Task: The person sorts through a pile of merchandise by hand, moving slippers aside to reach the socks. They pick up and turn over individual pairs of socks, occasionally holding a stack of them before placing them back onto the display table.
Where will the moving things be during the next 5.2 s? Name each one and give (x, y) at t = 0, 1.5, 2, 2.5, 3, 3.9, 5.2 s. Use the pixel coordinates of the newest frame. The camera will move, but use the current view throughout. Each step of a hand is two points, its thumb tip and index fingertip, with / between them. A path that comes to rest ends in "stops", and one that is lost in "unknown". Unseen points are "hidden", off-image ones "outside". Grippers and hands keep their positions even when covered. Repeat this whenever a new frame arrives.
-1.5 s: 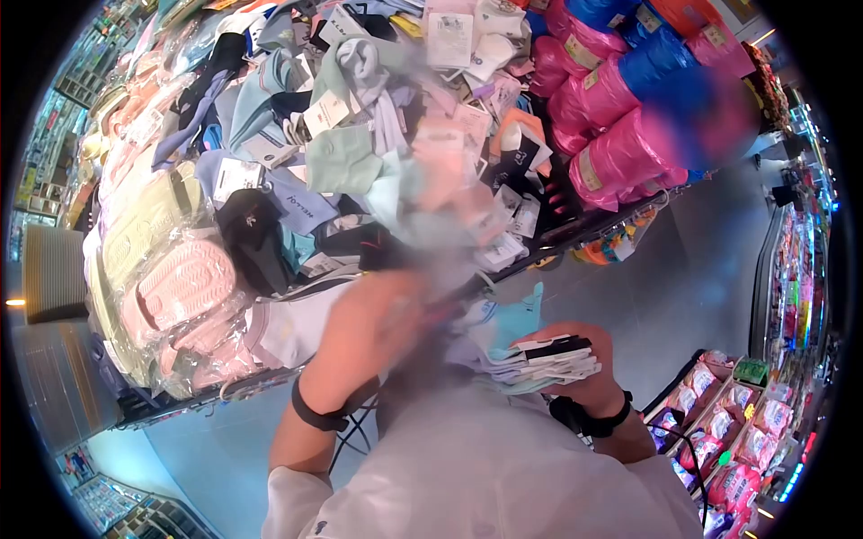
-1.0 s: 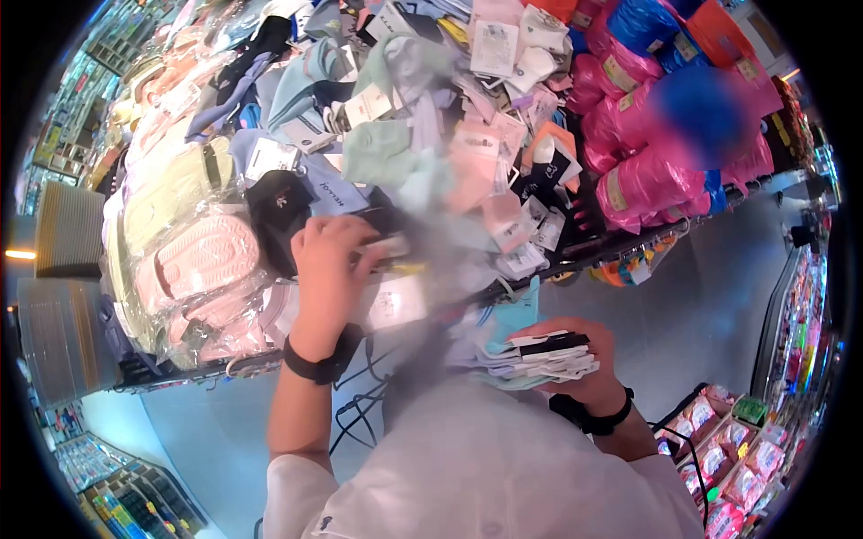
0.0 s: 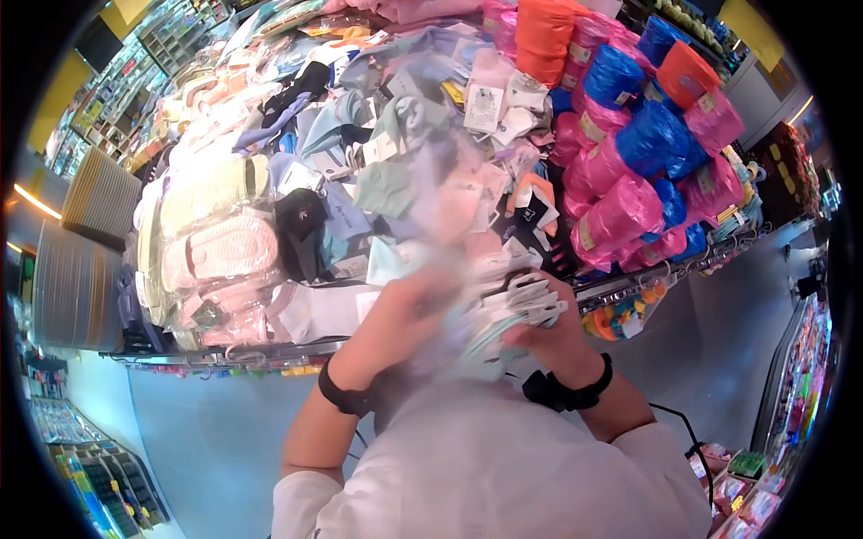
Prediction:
stack of pastel and black socks: (502, 317) (498, 301) (610, 243) (522, 318) (500, 326) (469, 338) (489, 324)
mint green sock pair: (402, 260) (402, 260) (402, 260) (402, 260) (421, 264) (425, 291) hidden
left hand: (445, 316)/(456, 290) (479, 359)/(463, 327) (437, 328)/(440, 311) (376, 264)/(368, 258) (383, 260)/(364, 238) (417, 287)/(405, 271) (478, 383)/(467, 261)
right hand: (501, 335)/(495, 279) (509, 325)/(505, 241) (601, 271)/(631, 235) (522, 346)/(536, 281) (492, 360)/(503, 293) (469, 363)/(468, 303) (487, 355)/(489, 284)

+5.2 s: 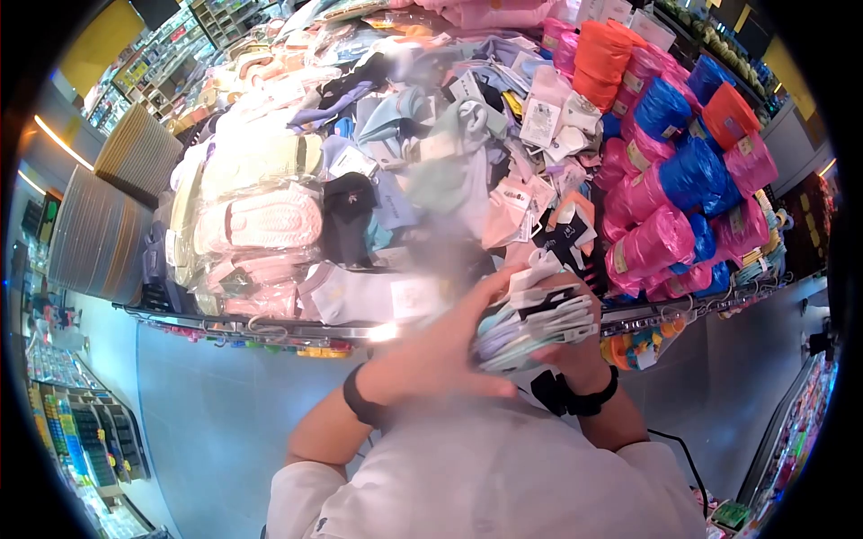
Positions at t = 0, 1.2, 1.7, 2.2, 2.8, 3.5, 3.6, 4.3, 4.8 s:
stack of pastel and black socks: (533, 323) (572, 356) (535, 323) (499, 307) (501, 339) (435, 343) (440, 347) (526, 288) (539, 274)
left hand: (515, 377)/(521, 261) (514, 384)/(548, 332) (516, 362)/(529, 258) (450, 342)/(450, 289) (452, 378)/(489, 307) (379, 345)/(388, 321) (384, 349)/(394, 325) (491, 274)/(489, 250) (530, 303)/(541, 265)
right hand: (527, 353)/(536, 287) (591, 364)/(633, 307) (521, 359)/(567, 294) (511, 327)/(565, 247) (498, 361)/(534, 292) (481, 371)/(510, 316) (485, 376)/(511, 320) (565, 299)/(586, 272) (571, 278)/(594, 252)

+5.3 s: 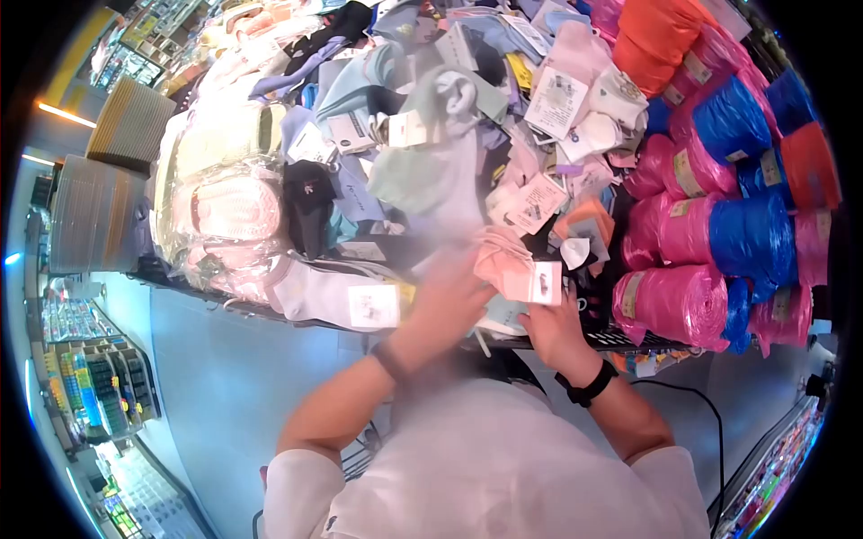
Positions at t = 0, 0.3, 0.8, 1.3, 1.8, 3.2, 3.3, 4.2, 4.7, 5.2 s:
stack of pastel and black socks: (496, 310) (492, 307) (525, 305) stops
pink socks with printed label: (515, 269) (518, 267) (522, 257) (539, 368) (506, 366) (603, 367) (604, 364) (566, 374) (498, 408) (451, 377)
pale pink socks with label: (530, 203) (530, 203) (530, 203) (530, 203) (530, 203) (549, 229) (564, 237) (574, 316) (441, 337) hidden
left hand: (478, 311)/(495, 285) (484, 328)/(494, 294) (486, 315)/(511, 273) (530, 354)/(540, 342) (520, 306)/(535, 290) (534, 225)/(533, 207) (553, 211)/(548, 196) (559, 323)/(555, 300) (397, 280)/(443, 281) (444, 421)/(473, 363)
right hand: (523, 320)/(526, 279) (520, 327)/(525, 293) (553, 267)/(549, 247) (567, 374)/(571, 356) (533, 390)/(527, 371) (617, 371)/(613, 350) (620, 366)/(615, 346) (598, 380)/(582, 358) (516, 446)/(519, 360) (470, 386)/(479, 357)

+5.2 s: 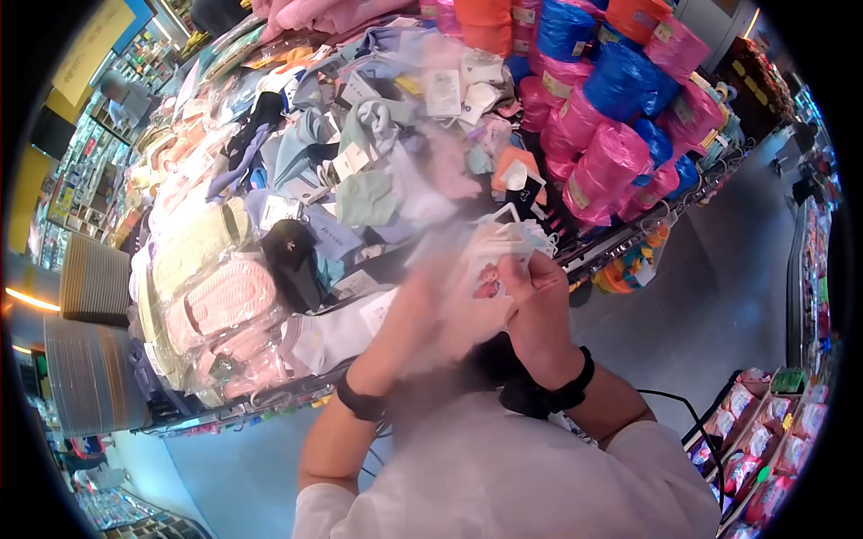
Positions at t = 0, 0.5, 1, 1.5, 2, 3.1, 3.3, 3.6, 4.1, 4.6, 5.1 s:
pink socks with printed label: (479, 294) (516, 294) (544, 280) (576, 245) (585, 237) (696, 202) (667, 233) (640, 206) (586, 161) (542, 231) (535, 296)
orange socks with white label: (514, 168) (514, 168) (514, 168) (514, 168) (514, 168) (540, 174) (545, 149) (553, 154) (544, 165) hidden hidden
left hand: (493, 306)/(486, 262) (497, 330)/(506, 320) (508, 316)/(509, 273) (519, 262)/(521, 225) (508, 222)/(497, 197) (524, 157)/(528, 148) (519, 123)/(516, 114) (520, 110)/(505, 99) (554, 153)/(546, 142) (560, 254)/(535, 189) (480, 349)/(477, 336)
right hand: (494, 277)/(487, 257) (537, 268)/(532, 251) (529, 308)/(533, 281) (578, 246)/(574, 225) (601, 253)/(583, 231) (705, 290)/(710, 275) (691, 332)/(695, 314) (651, 301)/(652, 287) (581, 191)/(562, 128) (530, 252)/(511, 229) (617, 240)/(595, 208)

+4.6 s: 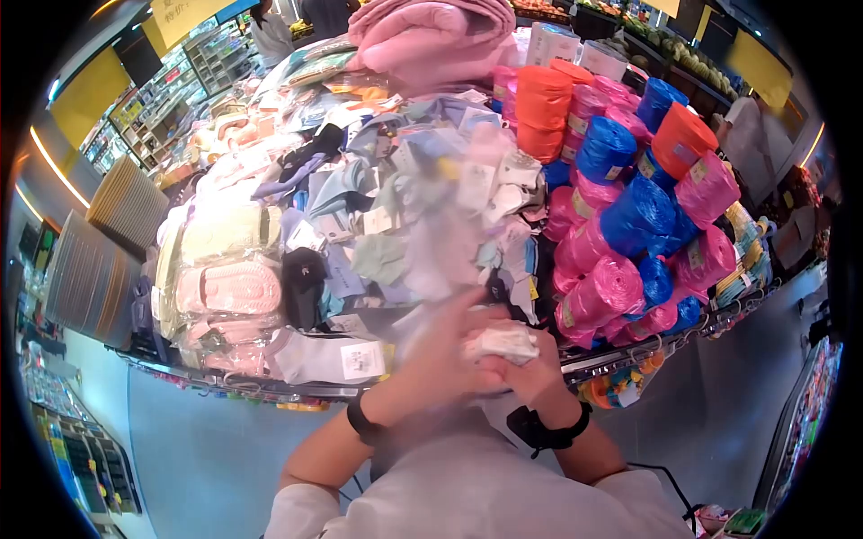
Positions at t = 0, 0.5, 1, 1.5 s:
pink socks with printed label: (496, 345) (474, 394) (434, 437) (419, 407)
left hand: (500, 370)/(502, 308) (419, 418)/(422, 407) (420, 444)/(452, 413) (384, 408)/(392, 392)
right hand: (482, 358)/(475, 333) (549, 376)/(550, 340) (417, 448)/(416, 423) (484, 405)/(491, 382)

